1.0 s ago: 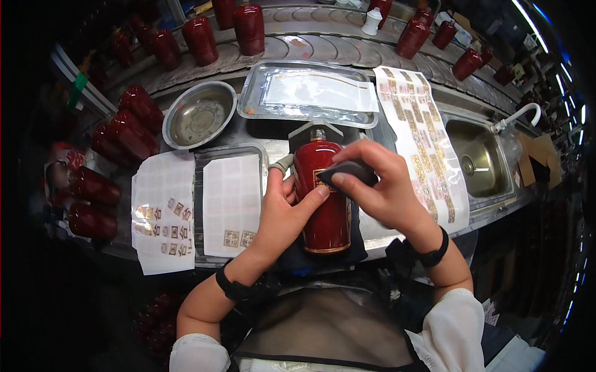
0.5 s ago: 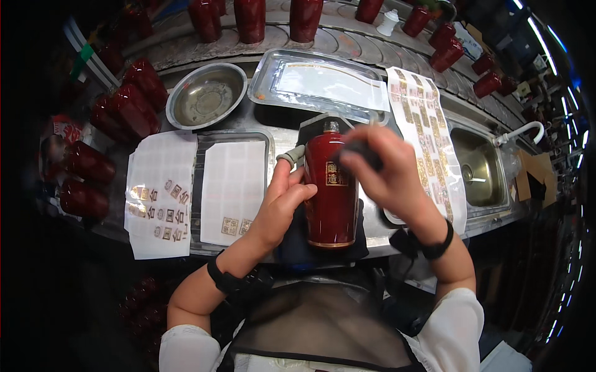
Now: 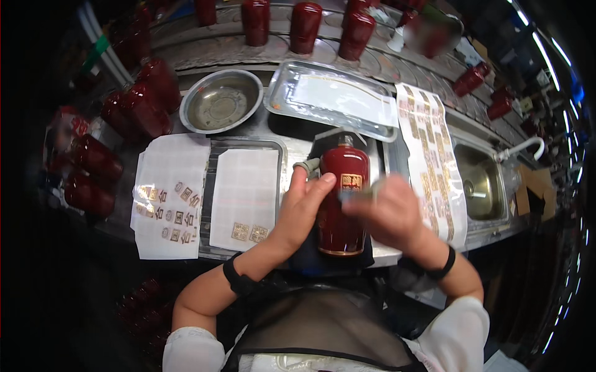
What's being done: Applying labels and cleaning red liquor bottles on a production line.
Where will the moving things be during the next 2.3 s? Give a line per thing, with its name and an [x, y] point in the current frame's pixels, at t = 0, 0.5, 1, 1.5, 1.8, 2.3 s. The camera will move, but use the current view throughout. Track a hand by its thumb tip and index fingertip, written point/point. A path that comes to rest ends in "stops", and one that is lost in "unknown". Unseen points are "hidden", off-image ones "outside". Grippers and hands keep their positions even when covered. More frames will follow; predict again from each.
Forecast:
red liquor bottle with gold label: [343, 198] [342, 199] [343, 196] [362, 190] [366, 193] [169, 322]
dark blue squeegee: [356, 195] [364, 181] [394, 187] hidden hidden hidden
left hand: [329, 174]/[325, 171] [332, 171]/[319, 168] [350, 136]/[332, 145] [370, 132]/[353, 121] [362, 129]/[351, 122] [156, 320]/[149, 322]
right hand: [359, 201]/[356, 192] [367, 191]/[367, 184] [395, 177]/[394, 169] [382, 233]/[388, 184] [365, 244]/[384, 192] [326, 265]/[315, 215]

